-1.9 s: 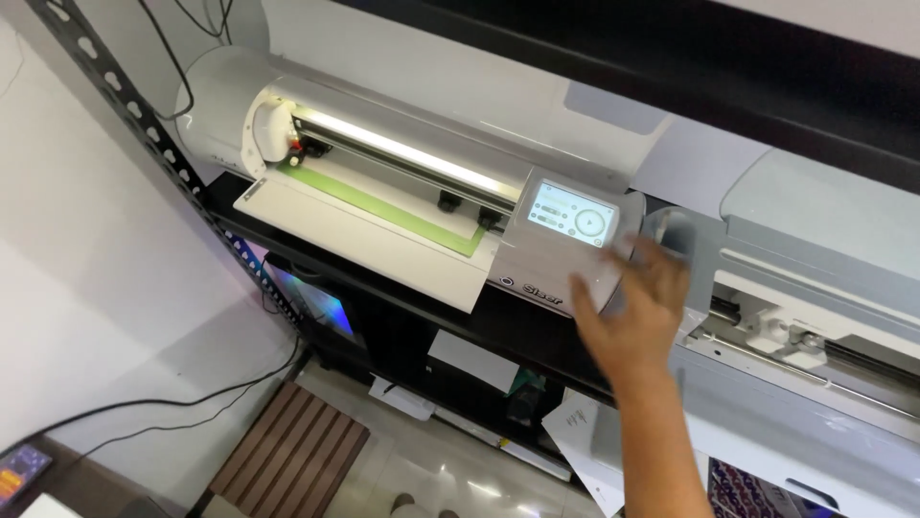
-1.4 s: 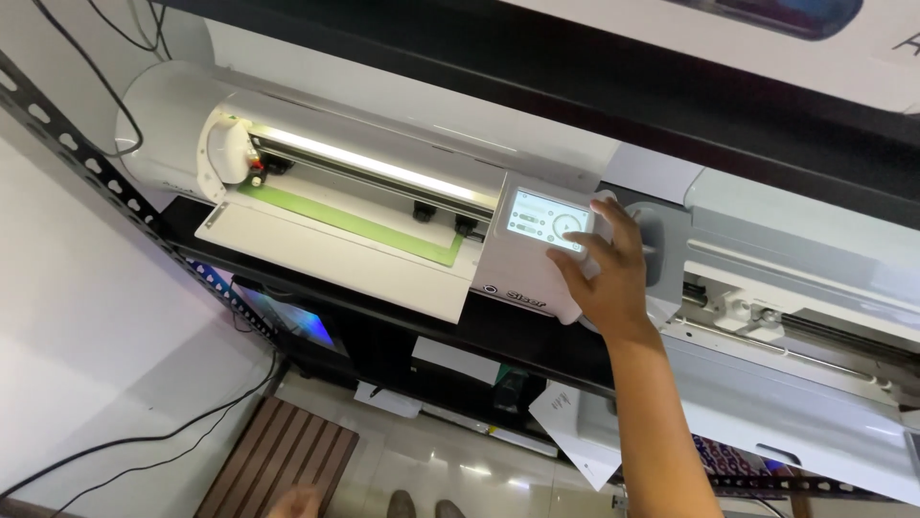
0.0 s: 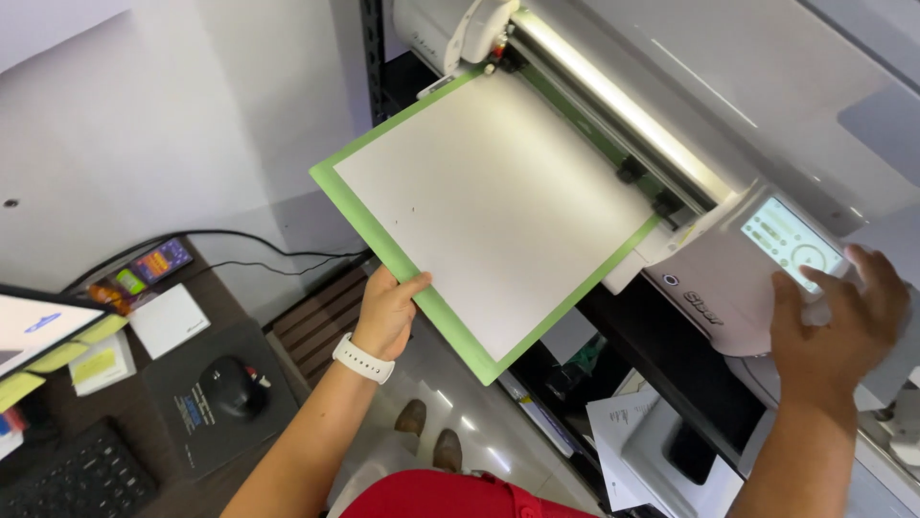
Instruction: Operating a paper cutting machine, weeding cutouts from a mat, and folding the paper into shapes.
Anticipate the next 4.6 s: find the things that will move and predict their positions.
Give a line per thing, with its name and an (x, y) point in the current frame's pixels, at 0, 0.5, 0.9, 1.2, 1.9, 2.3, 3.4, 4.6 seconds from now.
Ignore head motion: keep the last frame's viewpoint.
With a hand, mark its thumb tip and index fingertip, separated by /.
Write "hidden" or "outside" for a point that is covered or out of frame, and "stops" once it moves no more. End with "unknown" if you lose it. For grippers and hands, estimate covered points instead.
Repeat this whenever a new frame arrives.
green cutting mat: (489, 219) (455, 249) (411, 272) (417, 311) outside hidden hidden hidden
large white cardstock sheet: (493, 216) (459, 245) (418, 266) (422, 302) outside hidden hidden hidden
left hand: (430, 271)/(432, 250) (388, 316)/(390, 286) (386, 351)/(388, 328) (393, 390)/(366, 338) outside unknown
right hand: (783, 267)/(805, 273) (665, 271)/(696, 235) (371, 365)/(375, 308) (367, 374)/(359, 352) outside outside unknown

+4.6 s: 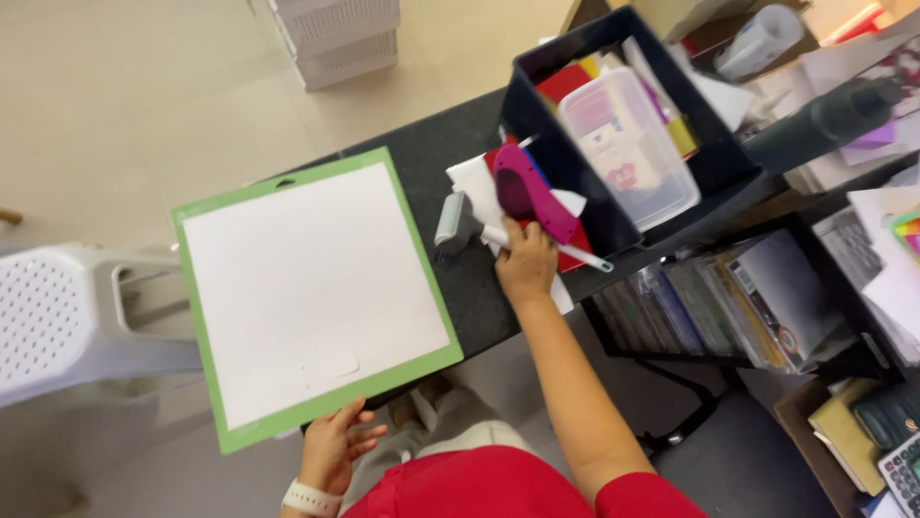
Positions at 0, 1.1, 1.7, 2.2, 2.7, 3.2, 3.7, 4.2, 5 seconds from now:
green cutting mat: (316, 295) (324, 278) (325, 278) (323, 279) (317, 284) (323, 284) (309, 294) (329, 276) (326, 278)
large white cardstock sheet: (315, 292) (324, 278) (325, 278) (323, 279) (317, 284) (323, 284) (309, 294) (328, 274) (320, 277)
gray brayer roller with white handle: (466, 227) (463, 250) stops
magenta craft tool: (533, 191) (511, 211) stops
white scrap paper strip: (496, 216) (469, 263) stops
thin white weeding tool with mint tip: (579, 255) (548, 278) stops
left hand: (362, 397)/(366, 406) (325, 392)/(304, 383) (331, 395)/(310, 381) (337, 397)/(323, 390) (335, 395)/(306, 383) (344, 399)/(323, 385) (312, 404)/(329, 398) (345, 380)/(340, 379) (330, 383)/(333, 380)
right hand: (507, 250)/(507, 218) (316, 388)/(295, 355) (308, 396)/(299, 364) (312, 395)/(303, 366) (314, 385)/(314, 370) (320, 375)/(332, 383) (326, 380)/(339, 385) (335, 390)/(321, 352) (318, 368)/(304, 366)

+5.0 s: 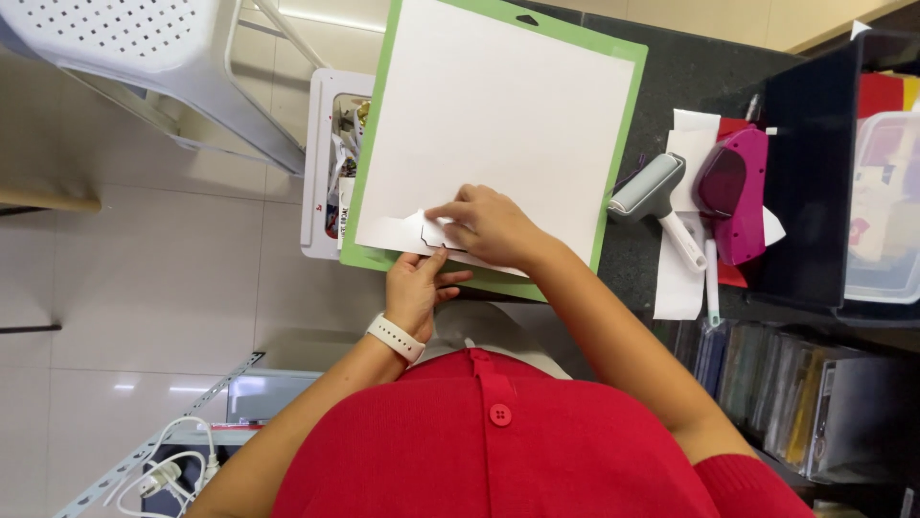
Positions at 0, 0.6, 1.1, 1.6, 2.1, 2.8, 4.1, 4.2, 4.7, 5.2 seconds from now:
green cutting mat: (497, 144) (498, 148) (499, 151) (503, 154) (504, 152) (503, 151) (498, 154) (497, 154) (498, 153) (493, 174)
large white cardstock sheet: (497, 140) (498, 145) (499, 148) (503, 151) (504, 150) (503, 148) (498, 154) (497, 154) (500, 153) (501, 168)
white tag-shaped paper cutout: (443, 237) (461, 244) (464, 245) (467, 246) (469, 250) (463, 252) (632, 198) (641, 241) (640, 270) (640, 270)
white U-shaped paper cutout: hidden hidden hidden hidden hidden hidden hidden hidden (394, 185) (390, 220)
left hand: (444, 248)/(441, 246) (445, 253)/(443, 248) (462, 246)/(453, 242) (465, 226)/(453, 242) (465, 232)/(453, 244) (449, 260)/(455, 254) (440, 280)/(435, 259) (414, 269)/(415, 262) (414, 247)/(405, 254) (382, 253)/(339, 197)
right hand: (447, 229)/(430, 218) (450, 221)/(433, 229) (458, 221)/(439, 218) (462, 224)/(448, 215) (462, 226)/(450, 222) (454, 243)/(455, 241) (625, 176)/(624, 160) (628, 227)/(636, 210) (443, 283)/(434, 237) (436, 228)/(424, 221)

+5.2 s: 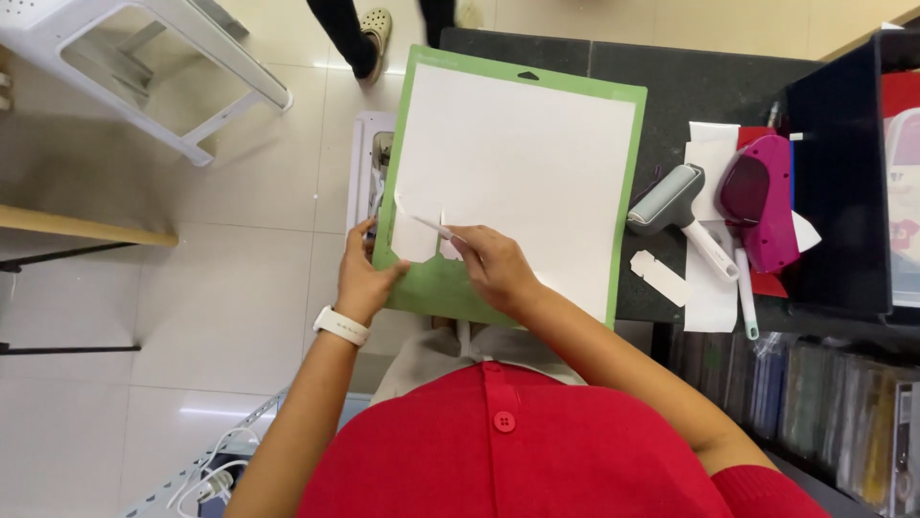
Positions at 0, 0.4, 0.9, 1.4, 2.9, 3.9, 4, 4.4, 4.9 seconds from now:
green cutting mat: (510, 191) (506, 194) (500, 196) (494, 199) (513, 190) (519, 195) (516, 195) (518, 192) (530, 181)
white U-shaped paper cutout: (415, 237) (415, 243) (416, 251) (416, 260) (431, 235) hidden hidden hidden hidden
left hand: (408, 267)/(370, 218) (411, 279)/(399, 253) (419, 289)/(409, 236) (377, 226)/(386, 222) (447, 277)/(428, 237) (445, 269)/(441, 249) (442, 264)/(440, 250) (444, 264)/(441, 243) (445, 262)/(430, 239)
right hand: (455, 242)/(445, 236) (486, 203)/(470, 205) (468, 234)/(452, 237) (457, 247)/(448, 248) (436, 279)/(440, 235) (441, 269)/(448, 211) (442, 266)/(445, 212) (449, 249)/(446, 209) (441, 241)/(443, 212)

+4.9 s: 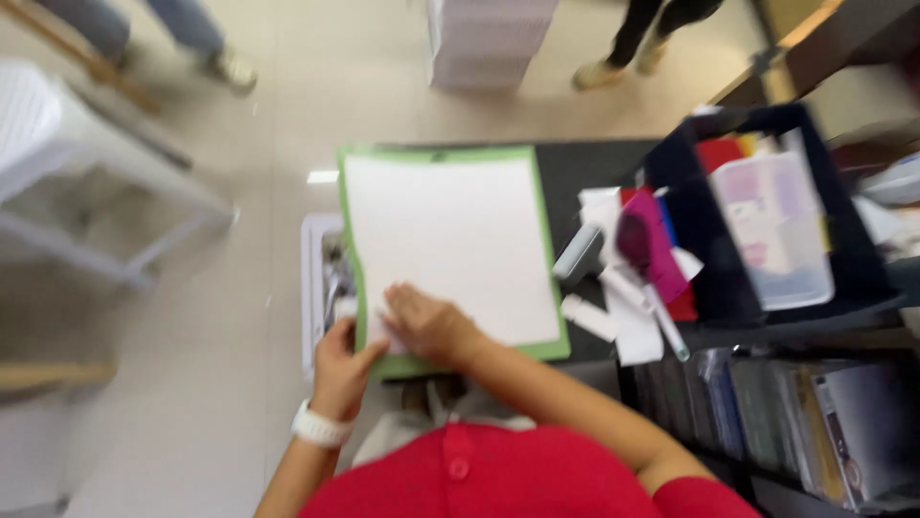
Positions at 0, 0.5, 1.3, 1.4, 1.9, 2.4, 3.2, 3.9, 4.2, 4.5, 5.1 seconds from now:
green cutting mat: (454, 259) (448, 263) (443, 266) (444, 267) (445, 271) (448, 271) (449, 272) (423, 257) (418, 258) stops
large white cardstock sheet: (454, 255) (444, 260) (438, 264) (439, 265) (440, 268) (443, 268) (444, 269) (419, 257) (419, 257) (420, 257) (414, 248)
white U-shaped paper cutout: hidden (372, 311) (371, 317) (371, 318) (370, 321) (373, 327) (378, 328) (589, 314) (586, 323) stops
left hand: (391, 342)/(374, 323) (364, 335)/(362, 318) (360, 351)/(334, 300) (358, 349)/(343, 300) (369, 340)/(364, 296) (382, 342)/(367, 305) (381, 341)/(366, 305) (339, 316)/(318, 287) (384, 375)/(356, 330) (377, 370)/(356, 340) (382, 326)/(380, 313)
right hand: (384, 324)/(382, 297) (379, 335)/(379, 327) (379, 340)/(388, 333) (380, 340)/(388, 334) (386, 344)/(391, 338) (391, 348)/(392, 339) (395, 347)/(395, 338) (601, 330)/(598, 322) (600, 349)/(586, 335) (544, 343)/(529, 322) (466, 351)/(452, 312)

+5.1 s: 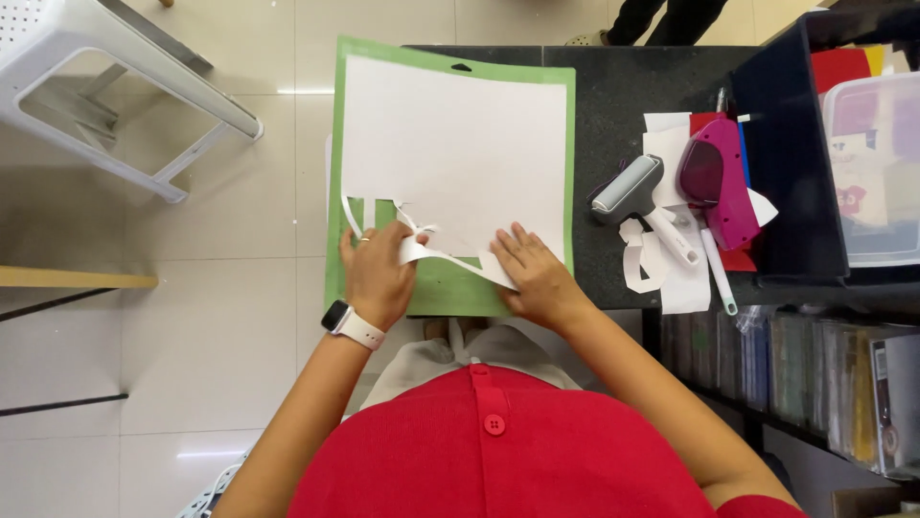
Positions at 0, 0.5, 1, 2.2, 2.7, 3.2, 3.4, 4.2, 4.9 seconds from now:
green cutting mat: (453, 184) (449, 192) (447, 178) (453, 181) (449, 195) (459, 197) (447, 201) (450, 204) (441, 225)
large white cardstock sheet: (453, 170) (450, 175) (447, 163) (457, 168) (458, 153) (454, 101) (445, 103) (474, 135) (409, 95)
left hand: (414, 254)/(413, 239) (419, 253)/(393, 229) (367, 235)/(334, 196) (487, 307)/(460, 193) (446, 199)/(433, 206) (418, 116)/(385, 139) (361, 68)/(355, 86) (420, 156)/(407, 85) (411, 304)/(384, 300)
right hand: (501, 286)/(489, 243) (557, 253)/(544, 229) (569, 207)/(575, 207) (558, 180)/(548, 183) (502, 195)/(510, 168) (459, 208)/(453, 161) (462, 211)/(458, 162) (467, 198)/(472, 166) (457, 128)/(465, 164)

